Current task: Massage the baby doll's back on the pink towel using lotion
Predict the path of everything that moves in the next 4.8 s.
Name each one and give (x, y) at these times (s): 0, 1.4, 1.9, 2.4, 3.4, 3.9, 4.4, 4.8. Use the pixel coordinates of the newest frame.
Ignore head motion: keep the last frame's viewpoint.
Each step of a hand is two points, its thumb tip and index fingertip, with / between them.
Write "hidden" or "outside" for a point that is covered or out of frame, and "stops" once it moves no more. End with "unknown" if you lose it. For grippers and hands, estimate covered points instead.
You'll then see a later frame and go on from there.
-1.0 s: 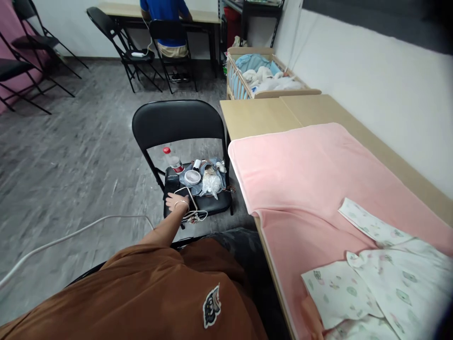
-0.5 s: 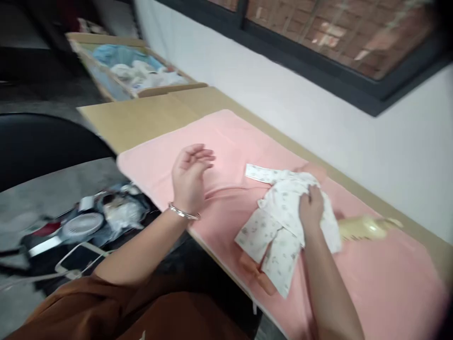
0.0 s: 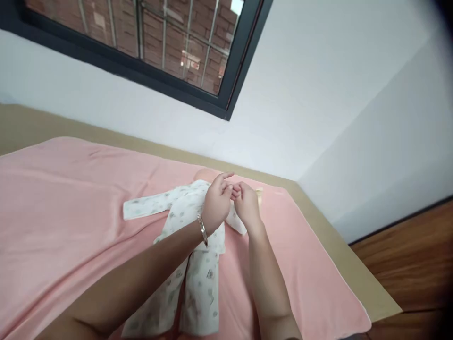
baby doll in white patterned pajamas: (190, 231) (190, 231) (190, 231) (190, 231) (190, 231) (195, 236) stops
left hand: (233, 187)/(235, 175) (214, 188)/(231, 188) (193, 179)/(220, 183) (190, 177)/(213, 174) (198, 190)/(208, 177) (192, 187)/(198, 187) (192, 189)/(198, 191) (193, 189)/(198, 192)
right hand: (237, 189)/(232, 195) (219, 190)/(222, 177) (194, 214)/(205, 181) (164, 258)/(181, 199) (205, 217)/(198, 191) (197, 201)/(196, 190) (199, 201)/(203, 190) (204, 198)/(208, 188)

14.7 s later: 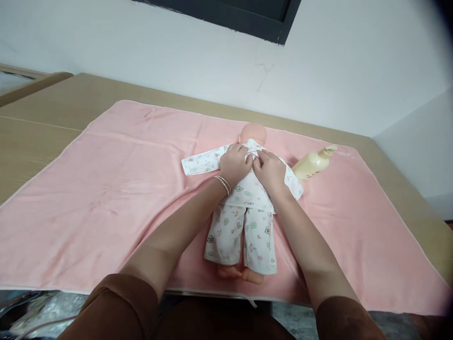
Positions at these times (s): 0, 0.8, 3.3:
left hand: (250, 154)/(249, 151) (250, 154)/(247, 145) (245, 151)/(240, 142)

